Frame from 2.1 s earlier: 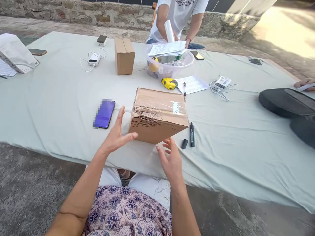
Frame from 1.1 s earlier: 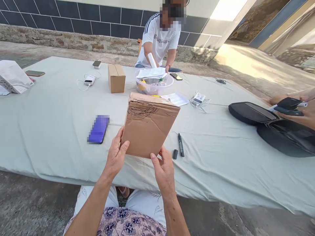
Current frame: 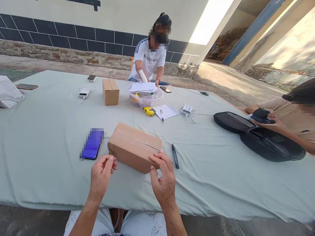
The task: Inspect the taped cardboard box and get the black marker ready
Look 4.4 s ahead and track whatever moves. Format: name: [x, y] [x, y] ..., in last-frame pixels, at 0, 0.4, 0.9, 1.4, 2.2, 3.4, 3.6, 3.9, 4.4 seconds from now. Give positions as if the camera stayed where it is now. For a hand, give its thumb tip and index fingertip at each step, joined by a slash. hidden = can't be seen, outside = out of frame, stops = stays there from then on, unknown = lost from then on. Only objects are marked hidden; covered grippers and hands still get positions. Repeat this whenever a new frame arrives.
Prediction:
taped cardboard box with black scribbles: [135, 147] [134, 148] [141, 147] [142, 141] [131, 141] [138, 149] [137, 149] [140, 149] [134, 146]
left hand: [114, 156]/[115, 161] [108, 147]/[110, 145] [113, 154]/[112, 150] [115, 153]/[110, 147] [92, 153]/[103, 138] [100, 151]/[109, 145] [101, 150]/[108, 145] [107, 150]/[108, 146] [90, 151]/[104, 151]
right hand: [156, 166]/[150, 158] [152, 163]/[149, 159] [161, 160]/[173, 148] [175, 163]/[169, 153] [163, 164]/[161, 155] [174, 168]/[160, 157] [170, 167]/[159, 156] [169, 167]/[163, 155] [165, 168]/[158, 162]

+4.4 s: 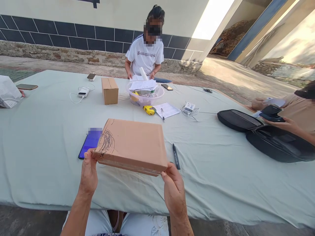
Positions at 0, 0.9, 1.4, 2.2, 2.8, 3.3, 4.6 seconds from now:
taped cardboard box with black scribbles: [131, 147] [131, 156] [130, 163] [139, 162] [138, 161] [139, 166] [131, 158]
left hand: [85, 152]/[100, 151] [86, 150]/[99, 148] [82, 149]/[99, 150] [87, 150]/[106, 154] [96, 150]/[104, 158] [102, 152]/[108, 152] [98, 156]/[99, 157]
right hand: [163, 169]/[157, 163] [159, 170]/[155, 158] [166, 166]/[157, 165] [193, 174]/[166, 162] [167, 167]/[163, 163] [172, 171]/[166, 157] [159, 174]/[158, 164]

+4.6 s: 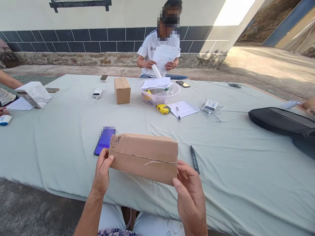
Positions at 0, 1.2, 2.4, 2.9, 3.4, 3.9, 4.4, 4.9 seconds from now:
taped cardboard box with black scribbles: [144, 158] [148, 151] [145, 149] [150, 148] [148, 147] [148, 148] [154, 151] [149, 154]
left hand: [112, 154]/[113, 155] [121, 159]/[116, 148] [118, 158]/[114, 150] [121, 156]/[116, 152] [120, 156]/[115, 144] [119, 159]/[115, 146] [118, 159]/[117, 149] [103, 160]/[112, 141]
right hand: [175, 177]/[174, 167] [187, 175]/[178, 165] [173, 173]/[170, 162] [171, 172]/[171, 160] [173, 172]/[174, 164] [187, 174]/[173, 166] [193, 174]/[176, 167] [186, 177]/[173, 164]

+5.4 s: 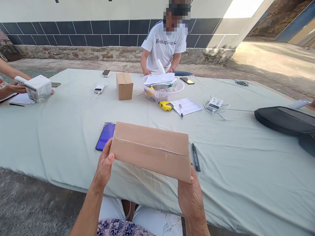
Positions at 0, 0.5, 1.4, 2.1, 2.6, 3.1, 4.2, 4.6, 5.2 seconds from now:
taped cardboard box with black scribbles: [151, 151] [152, 155] [154, 152] [146, 145] [150, 145] [148, 149] [150, 144] [150, 144] [143, 154]
left hand: [112, 151]/[113, 135] [116, 154]/[115, 138] [120, 151]/[118, 147] [103, 144]/[116, 136] [115, 149]/[119, 139] [114, 150]/[116, 140] [123, 147]/[122, 138] [112, 144]/[123, 138] unknown
right hand: [188, 172]/[174, 159] [190, 170]/[174, 161] [189, 166]/[178, 164] [171, 167]/[172, 154] [172, 169]/[172, 154] [180, 167]/[171, 154] [164, 176]/[172, 155] [161, 178]/[163, 160] [161, 184]/[173, 165]

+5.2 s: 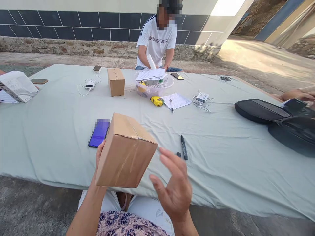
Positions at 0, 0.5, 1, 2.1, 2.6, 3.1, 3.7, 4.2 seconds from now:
taped cardboard box with black scribbles: [134, 147] [127, 156] [128, 155] [142, 134] [145, 135] [146, 132] [154, 130] [150, 133]
right hand: [150, 172]/[159, 154] [156, 150]/[147, 147] [154, 154]/[149, 151] [172, 147]/[162, 147] [172, 151]/[160, 147] [174, 153]/[163, 147] [171, 159]/[172, 148] [164, 151]/[161, 147]

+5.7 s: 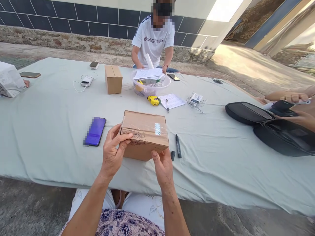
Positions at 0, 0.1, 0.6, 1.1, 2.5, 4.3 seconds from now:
black marker: [178, 146] [178, 146] [178, 146] [178, 146] [190, 141] [151, 166]
left hand: [128, 138]/[133, 135] [129, 138]/[133, 136] [128, 139]/[133, 134] [127, 141]/[120, 125] [133, 151]/[124, 134] [133, 152]/[126, 135]
right hand: [153, 149]/[155, 140] [153, 148]/[154, 140] [147, 140]/[150, 132] [150, 139]/[149, 134] [185, 137]/[184, 134] [137, 158]/[134, 154]

